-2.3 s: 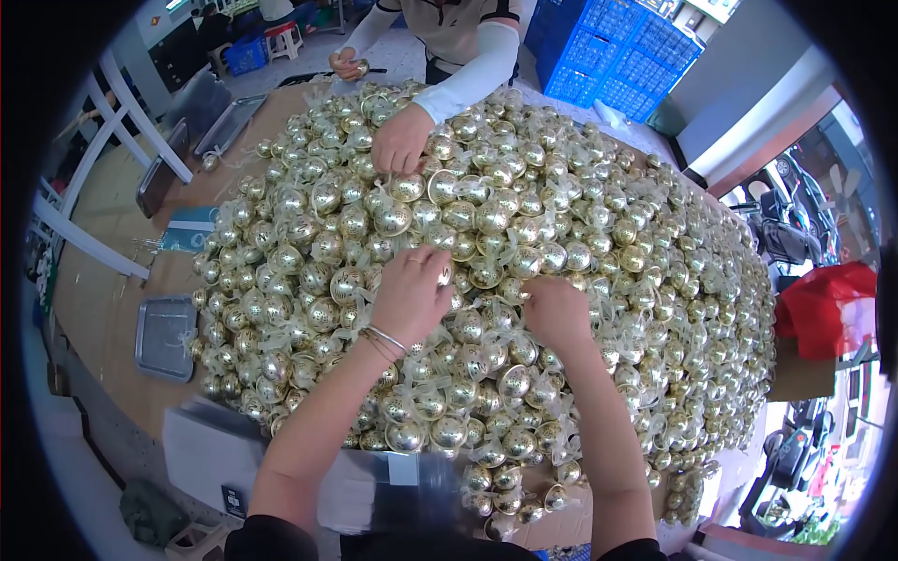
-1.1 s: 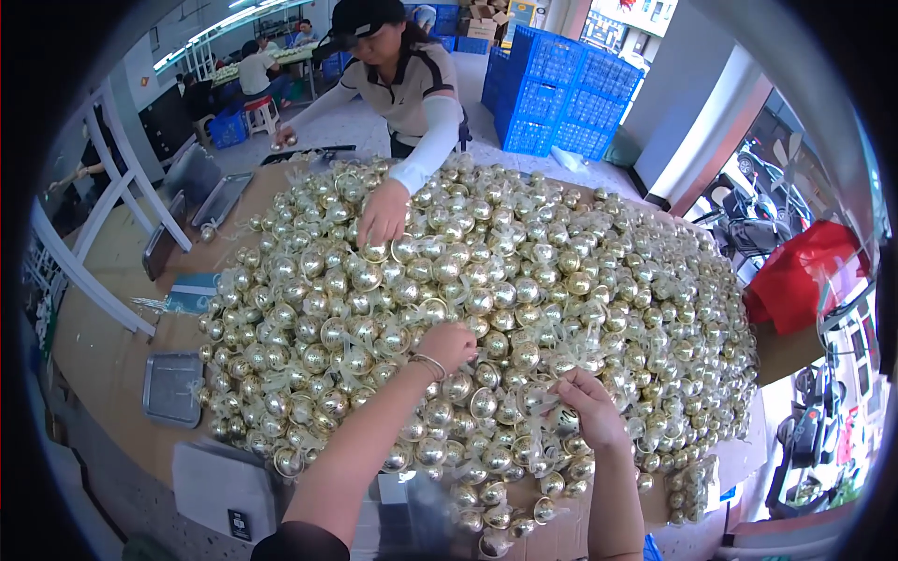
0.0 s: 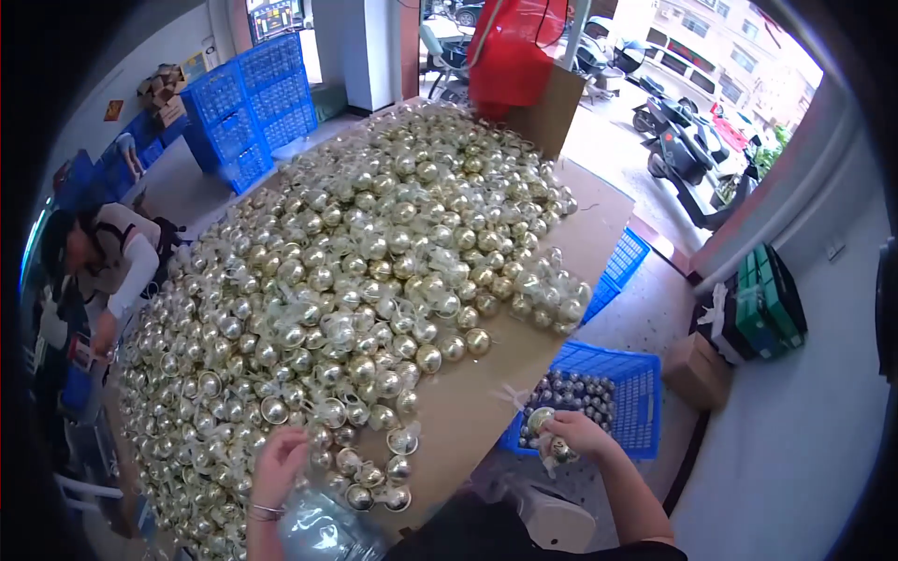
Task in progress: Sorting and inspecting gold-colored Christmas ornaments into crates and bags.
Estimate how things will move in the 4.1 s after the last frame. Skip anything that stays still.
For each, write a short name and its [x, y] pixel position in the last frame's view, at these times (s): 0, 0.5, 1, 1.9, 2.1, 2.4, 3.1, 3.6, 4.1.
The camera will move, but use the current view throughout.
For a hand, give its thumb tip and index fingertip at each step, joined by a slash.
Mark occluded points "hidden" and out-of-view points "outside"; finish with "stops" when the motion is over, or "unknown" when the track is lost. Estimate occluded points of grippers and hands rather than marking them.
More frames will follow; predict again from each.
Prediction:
bunch of gold ornaments: hidden hidden hidden hidden [263, 391] [256, 382] [270, 389] [246, 383] [426, 426]
gold ball ornament: hidden hidden hidden hidden hidden hidden hidden [234, 397] [266, 395]
left hand: [306, 449]/[305, 441] [290, 480]/[289, 475] [260, 462]/[263, 460] [232, 458]/[220, 454] [232, 462]/[223, 458] [225, 450]/[216, 445] [242, 384]/[243, 385] [232, 401]/[220, 399] [268, 394]/[265, 380]
right hand: [546, 424]/[543, 432] [470, 403]/[472, 403] [259, 411]/[239, 384] [245, 419]/[247, 410] [242, 392]/[247, 391] [234, 364]/[239, 370] [248, 369]/[252, 381] [246, 366]/[252, 379] [431, 408]/[433, 425]

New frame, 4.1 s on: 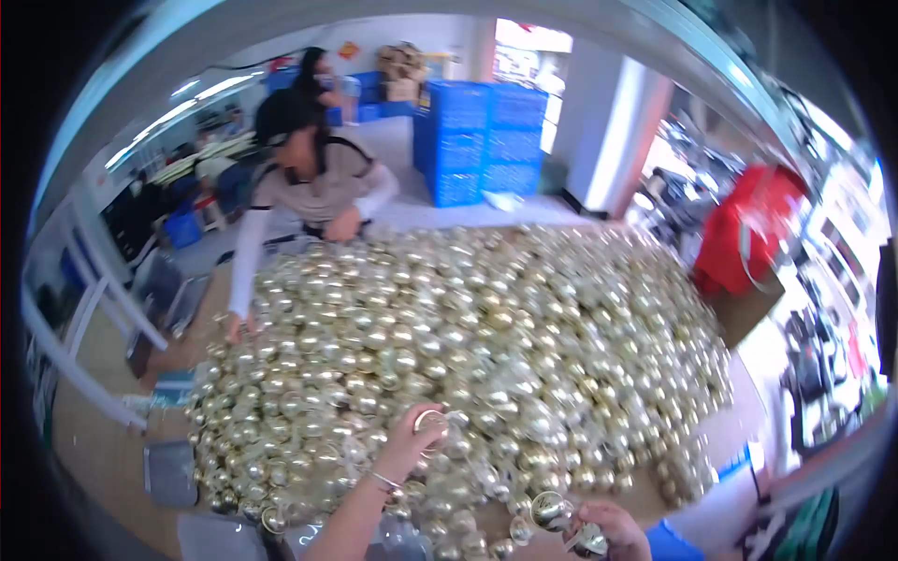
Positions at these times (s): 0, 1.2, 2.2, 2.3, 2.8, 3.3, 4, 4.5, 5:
gold ball ornament: [431, 426] [517, 534] hidden hidden hidden hidden hidden hidden hidden
gold ornament with ribbon: hidden hidden [338, 402] [335, 403] [317, 430] [383, 396] [367, 402] hidden hidden
left hand: [438, 429]/[435, 411] [515, 556]/[513, 542] [320, 469]/[320, 456] [318, 461]/[316, 447] [332, 443]/[305, 417] [314, 453]/[303, 439] [324, 435]/[304, 408] [301, 410]/[295, 401] [330, 403]/[321, 406]
right hand: [581, 512]/[573, 525] [620, 556]/[637, 547] [341, 423]/[334, 384] [340, 426]/[331, 386] [319, 449]/[320, 393] [387, 366]/[372, 380] [349, 371]/[354, 381] [348, 349]/[363, 351] [344, 370]/[358, 381]

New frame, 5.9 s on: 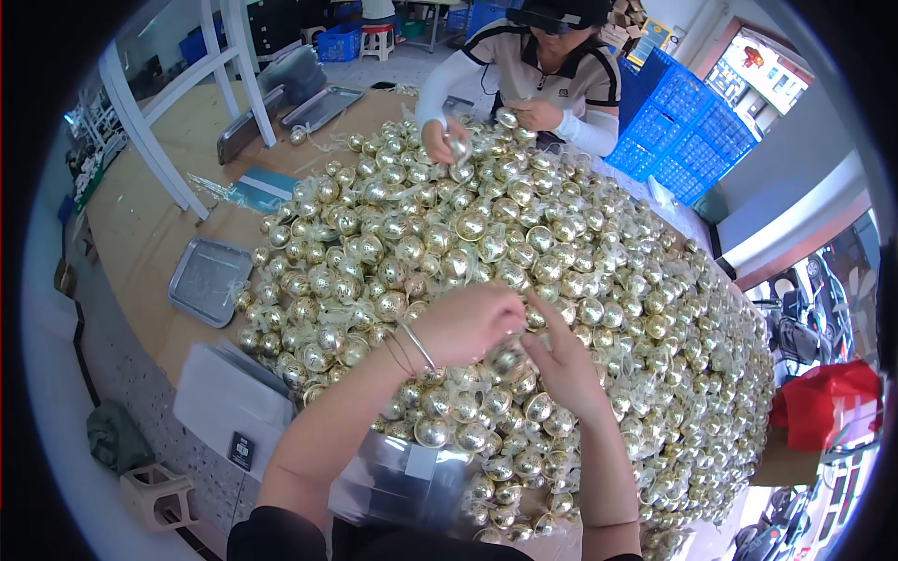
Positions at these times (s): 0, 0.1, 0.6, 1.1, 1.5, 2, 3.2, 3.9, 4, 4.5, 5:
gold ornaments with tangled ribbons: [508, 359] [538, 412] outside hidden hidden hidden hidden hidden hidden hidden hidden
perforated gold ornament: hidden hidden hidden hidden hidden [595, 444] [583, 326] [493, 396] [491, 405] [508, 407] [492, 418]
perforated gold ornament: hidden hidden hidden hidden hidden hidden hidden [609, 314] [609, 314] [607, 317] [533, 383]
left hand: [515, 321]/[509, 320] [554, 382]/[548, 373] [436, 461]/[441, 453] [406, 480]/[408, 472] [377, 477]/[380, 468] [390, 455]/[392, 448] [468, 425]/[470, 417] [489, 368]/[504, 374] [497, 379]/[505, 383] [520, 368]/[531, 376] [513, 373]/[532, 376]
right hand: [536, 337]/[538, 311] [540, 381]/[535, 356] outside [608, 559]/[612, 555] [590, 468]/[596, 461] [591, 435]/[612, 427] [586, 318]/[577, 312] [561, 333]/[569, 323] [597, 318]/[615, 308] [619, 316]/[590, 307] [608, 305]/[614, 303]

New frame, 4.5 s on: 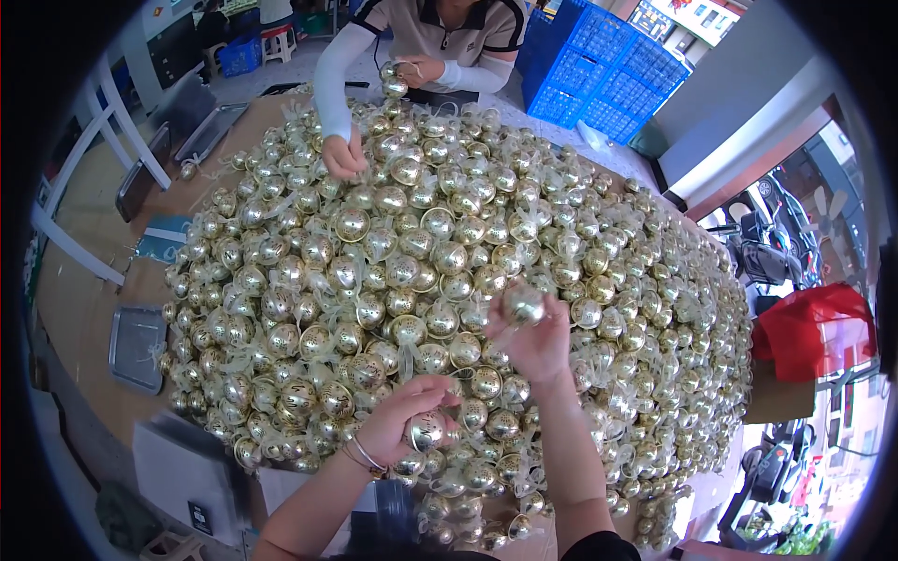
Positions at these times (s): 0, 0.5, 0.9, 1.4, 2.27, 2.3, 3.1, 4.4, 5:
perforated gold ornament: [427, 432] [408, 450] [396, 451] [393, 458] [388, 455] [383, 457] [359, 453] [338, 487] [347, 485]
perforated gold ornament: [523, 304] [440, 409] [424, 410] [420, 417] [414, 415] [410, 416] [378, 410] [349, 447] [359, 448]
left hand: [429, 386]/[448, 390] [418, 398]/[449, 388] [398, 401]/[432, 390] [392, 407]/[427, 396] [388, 407]/[420, 395] [385, 407]/[416, 396] [356, 400]/[391, 390] [330, 443]/[372, 423] [343, 437]/[382, 422]
right hand: [542, 297]/[505, 292] [539, 275]/[546, 271] [605, 273]/[596, 270] [555, 279]/[574, 275] [589, 252]/[600, 245] [590, 251]/[597, 248] [599, 251]/[597, 251] [440, 288]/[479, 284] [495, 261]/[496, 278]

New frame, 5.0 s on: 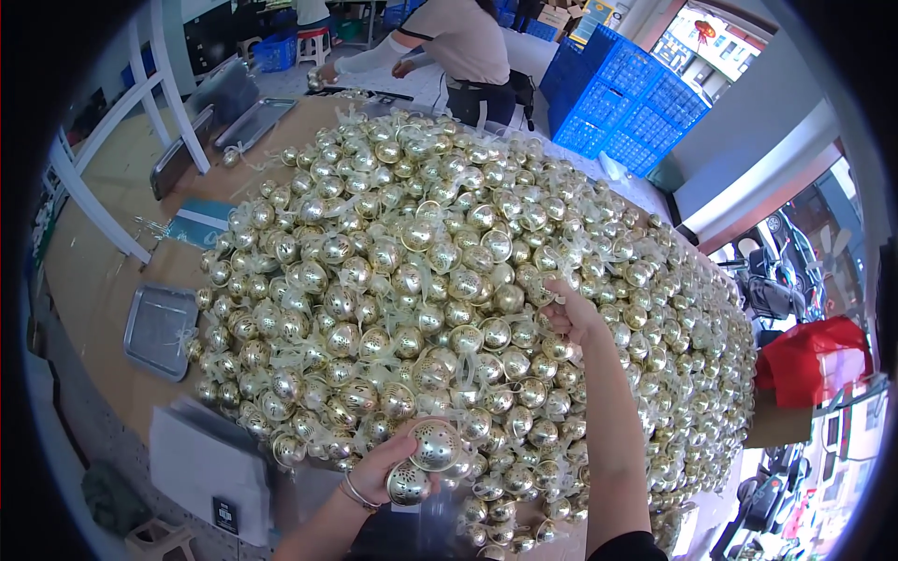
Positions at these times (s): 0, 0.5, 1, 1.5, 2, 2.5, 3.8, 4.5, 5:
perforated gold ornament: [408, 482] [406, 484] [490, 545] outside hidden hidden hidden hidden hidden
perforated gold ornament: [434, 445] [433, 446] [526, 514] outside hidden hidden hidden hidden hidden
bunch of perforated gold ornaments: [542, 292] [501, 310] [639, 457] outside outside outside hidden hidden hidden
left hand: [412, 435]/[444, 423] [411, 438]/[444, 425] [515, 507]/[534, 488] outside/[588, 556] outside outside [557, 526]/[533, 523] [496, 468]/[496, 458] [493, 519]/[501, 513]
right hand: [548, 283]/[546, 299] [505, 296]/[508, 311] [681, 437]/[648, 435] outside outside outside outside/[583, 555] [612, 508]/[603, 507] [625, 511]/[614, 502]

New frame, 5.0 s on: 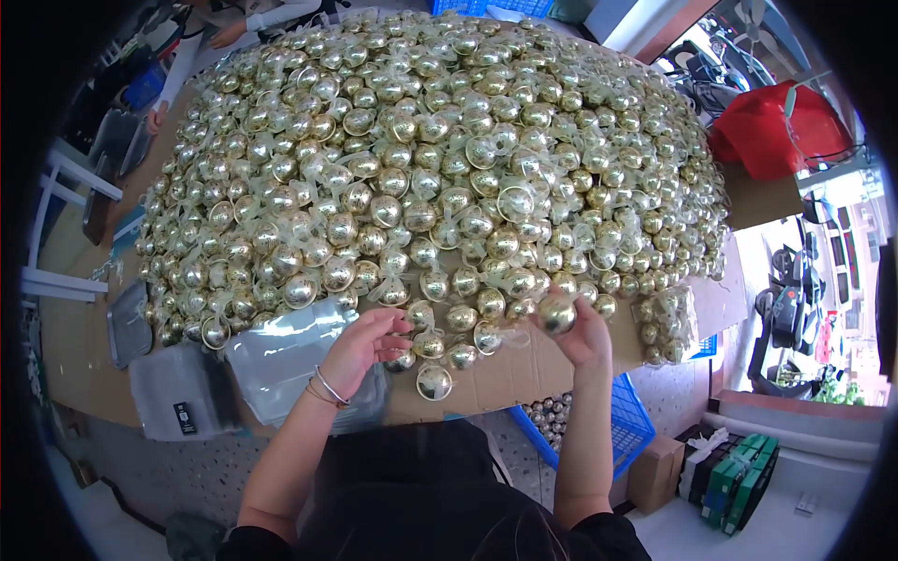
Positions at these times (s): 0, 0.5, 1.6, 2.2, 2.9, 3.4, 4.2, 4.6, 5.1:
gold ball ornament: [557, 313] [478, 304] hidden hidden hidden hidden hidden hidden hidden
rimmed gold ornament: [434, 381] [434, 381] [434, 381] [429, 379] [410, 316] hidden hidden hidden hidden
small gold ornament: [462, 356] [462, 356] [462, 356] [459, 362] [429, 295] hidden hidden hidden hidden
gold ornament with ribbon: hidden hidden hidden hidden hidden hidden [329, 192] [339, 185] [308, 304]
left hand: [382, 318]/[399, 314] [336, 344]/[352, 337] [394, 369]/[400, 382] [438, 392]/[394, 354] [437, 330]/[415, 316] [366, 319]/[370, 316] [308, 289]/[319, 283] [304, 294]/[316, 288] [289, 279]/[307, 272]
right hand: [581, 293]/[563, 286] [463, 308]/[484, 300] [550, 285]/[539, 278] [445, 397]/[487, 349] [442, 313]/[461, 275] [388, 256]/[392, 246] [354, 148]/[321, 166] [363, 154]/[327, 164] [301, 223]/[311, 223]

